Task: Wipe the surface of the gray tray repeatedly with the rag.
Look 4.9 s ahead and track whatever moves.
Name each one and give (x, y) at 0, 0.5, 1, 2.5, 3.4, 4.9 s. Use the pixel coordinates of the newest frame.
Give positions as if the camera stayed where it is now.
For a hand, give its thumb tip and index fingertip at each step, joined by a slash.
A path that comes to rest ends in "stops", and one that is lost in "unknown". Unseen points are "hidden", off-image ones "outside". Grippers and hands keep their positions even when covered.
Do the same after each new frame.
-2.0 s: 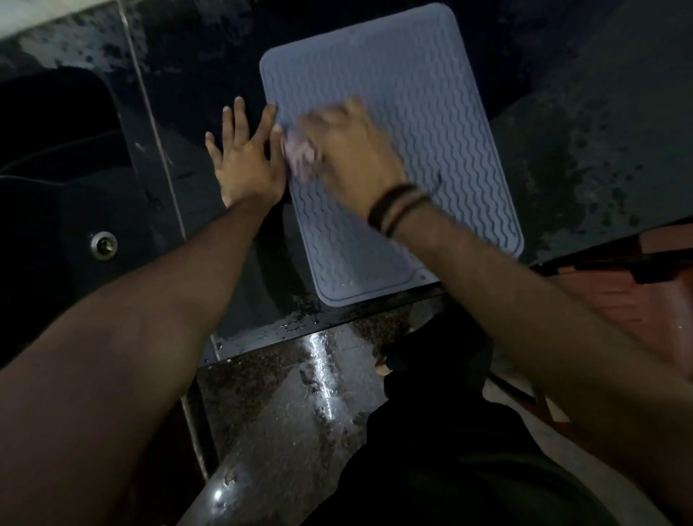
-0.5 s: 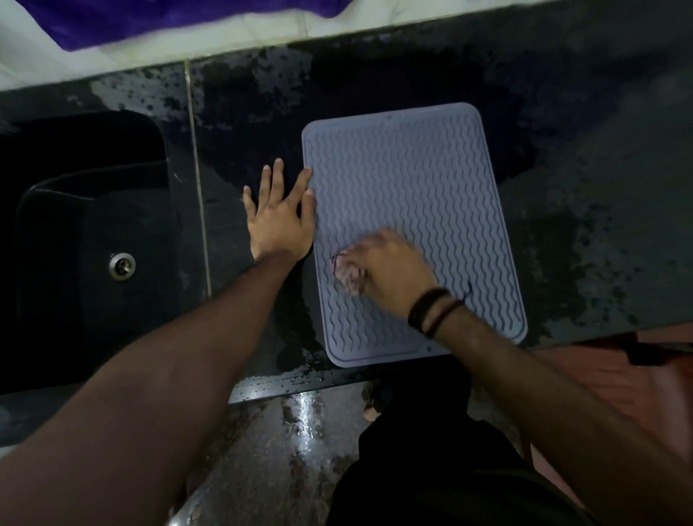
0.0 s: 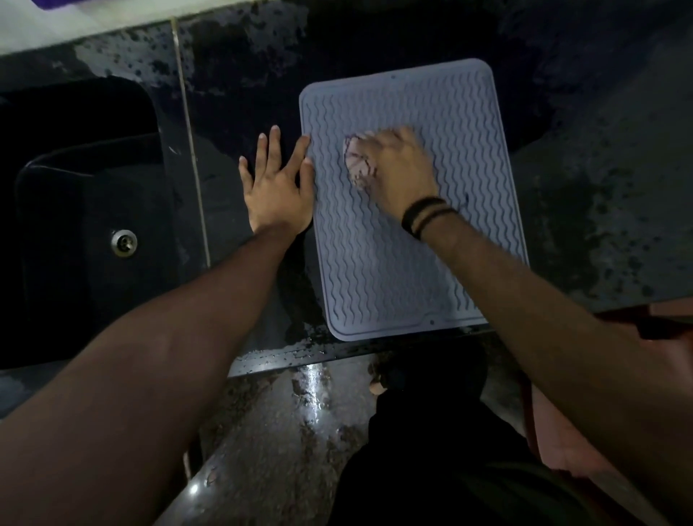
pink checkered rag: (366, 158) (396, 187) (402, 255) (377, 341) (373, 335) (414, 270)
left hand: (305, 161)/(300, 137) (322, 166)/(303, 138) stops
right hand: (371, 175)/(361, 144) (401, 184)/(395, 175) (416, 280)/(394, 244) (395, 360)/(368, 334) (392, 340)/(362, 318) (431, 286)/(413, 256)

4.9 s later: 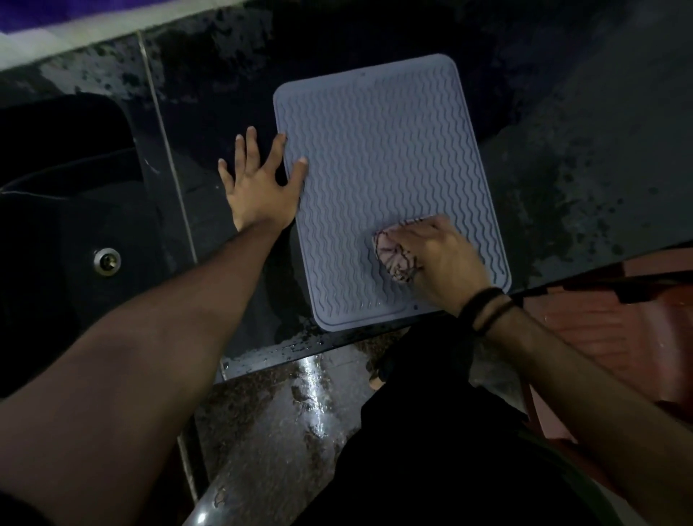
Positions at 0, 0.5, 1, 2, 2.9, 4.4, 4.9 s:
pink checkered rag: (400, 252) (382, 117) (348, 90) (348, 96) (416, 242) (436, 220) (440, 166)
right hand: (418, 265)/(398, 238) (385, 129)/(380, 106) (363, 95)/(341, 66) (357, 89)/(343, 79) (429, 274)/(413, 233) (449, 240)/(436, 208) (458, 179)/(442, 151)

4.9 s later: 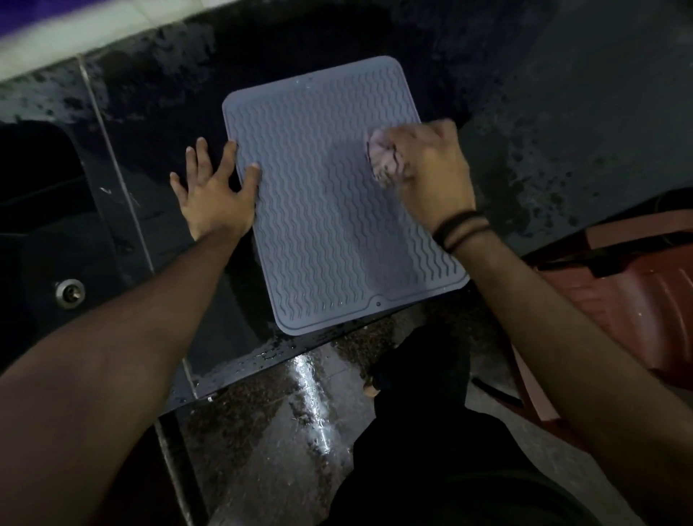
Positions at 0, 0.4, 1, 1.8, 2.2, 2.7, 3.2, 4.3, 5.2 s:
pink checkered rag: (389, 155) (414, 241) (317, 292) (317, 327) (291, 176) (301, 186) (333, 88) (374, 74) (335, 67)
right hand: (407, 165)/(388, 140) (435, 270)/(416, 226) (336, 311)/(311, 281) (336, 343)/(307, 322) (311, 181)/(289, 152) (313, 183)/(292, 168) (341, 88)/(324, 71) (384, 71)/(374, 58) (346, 70)/(330, 58)

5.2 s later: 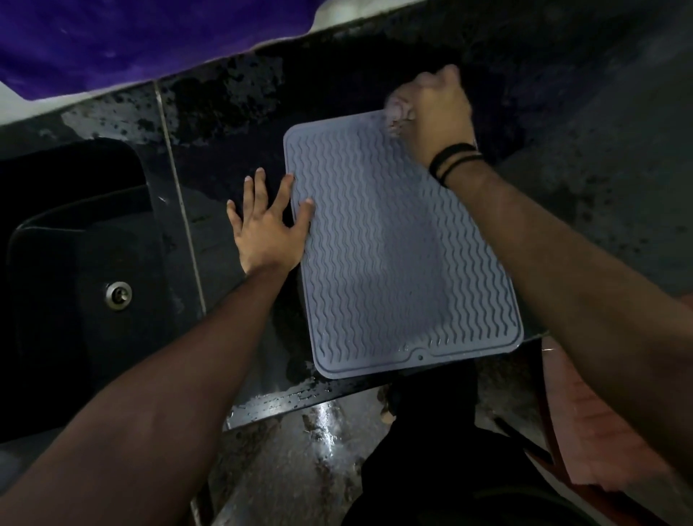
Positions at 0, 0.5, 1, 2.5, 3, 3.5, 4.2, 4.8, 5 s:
pink checkered rag: (403, 113) (411, 137) (369, 213) (369, 319) (330, 303) (360, 392) (358, 383) (395, 359) (411, 363)
right hand: (414, 117)/(398, 103) (427, 142)/(420, 126) (383, 236)/(370, 202) (390, 344)/(364, 309) (347, 322)/(330, 287) (375, 404)/(347, 382) (375, 398)/(343, 376) (416, 382)/(386, 346) (428, 367)/(402, 346)

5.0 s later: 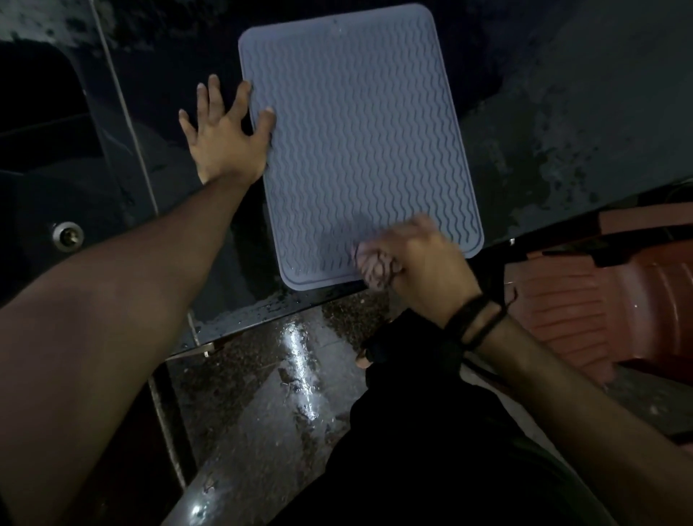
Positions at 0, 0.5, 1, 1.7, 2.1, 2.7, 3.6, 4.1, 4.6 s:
pink checkered rag: (378, 264) (379, 211) (415, 120) (351, 76) (344, 36) (316, 40) (354, 36) (312, 144) (338, 267)
right hand: (394, 266)/(368, 248) (392, 234)/(378, 195) (430, 141)/(417, 104) (366, 85)/(349, 63) (353, 24)/(339, 18) (335, 31)/(322, 16) (374, 40)/(359, 12) (333, 152)/(306, 128) (355, 273)/(327, 245)

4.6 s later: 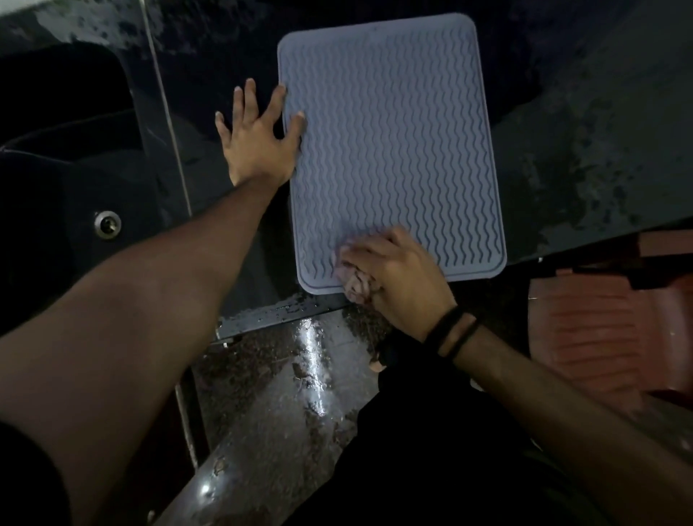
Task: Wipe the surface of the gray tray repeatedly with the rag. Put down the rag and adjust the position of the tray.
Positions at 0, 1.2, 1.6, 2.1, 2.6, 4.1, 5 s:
gray ribbed tray: (389, 153) (389, 153) (389, 153) (389, 153) (389, 153) (387, 165) (308, 153)
pink checkered rag: (358, 275) (331, 149) (243, 70) (171, 33) (188, 18) outside outside
left hand: (298, 115)/(277, 88) (282, 107)/(277, 88) (263, 132)/(238, 90) (150, 44)/(172, 71) (184, 72)/(182, 61) (288, 159)/(287, 174) (195, 142)/(200, 160)
right hand: (375, 282)/(350, 253) (343, 150)/(324, 123) (219, 47)/(227, 34) (127, 10)/(142, 3) outside (467, 122)/(512, 127) (386, 43)/(380, 41)

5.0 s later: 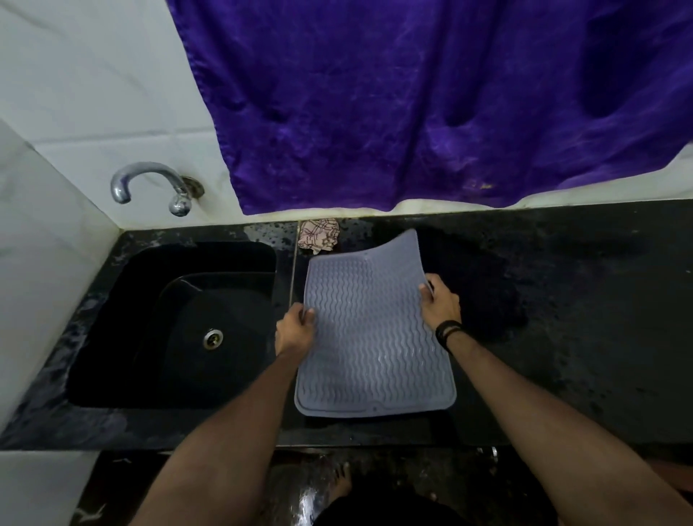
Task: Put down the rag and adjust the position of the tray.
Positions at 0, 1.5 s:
gray ribbed tray: (370, 329) (357, 338)
left hand: (310, 310)/(307, 318) (341, 351)/(328, 321)
right hand: (423, 284)/(421, 281) (378, 335)/(392, 308)

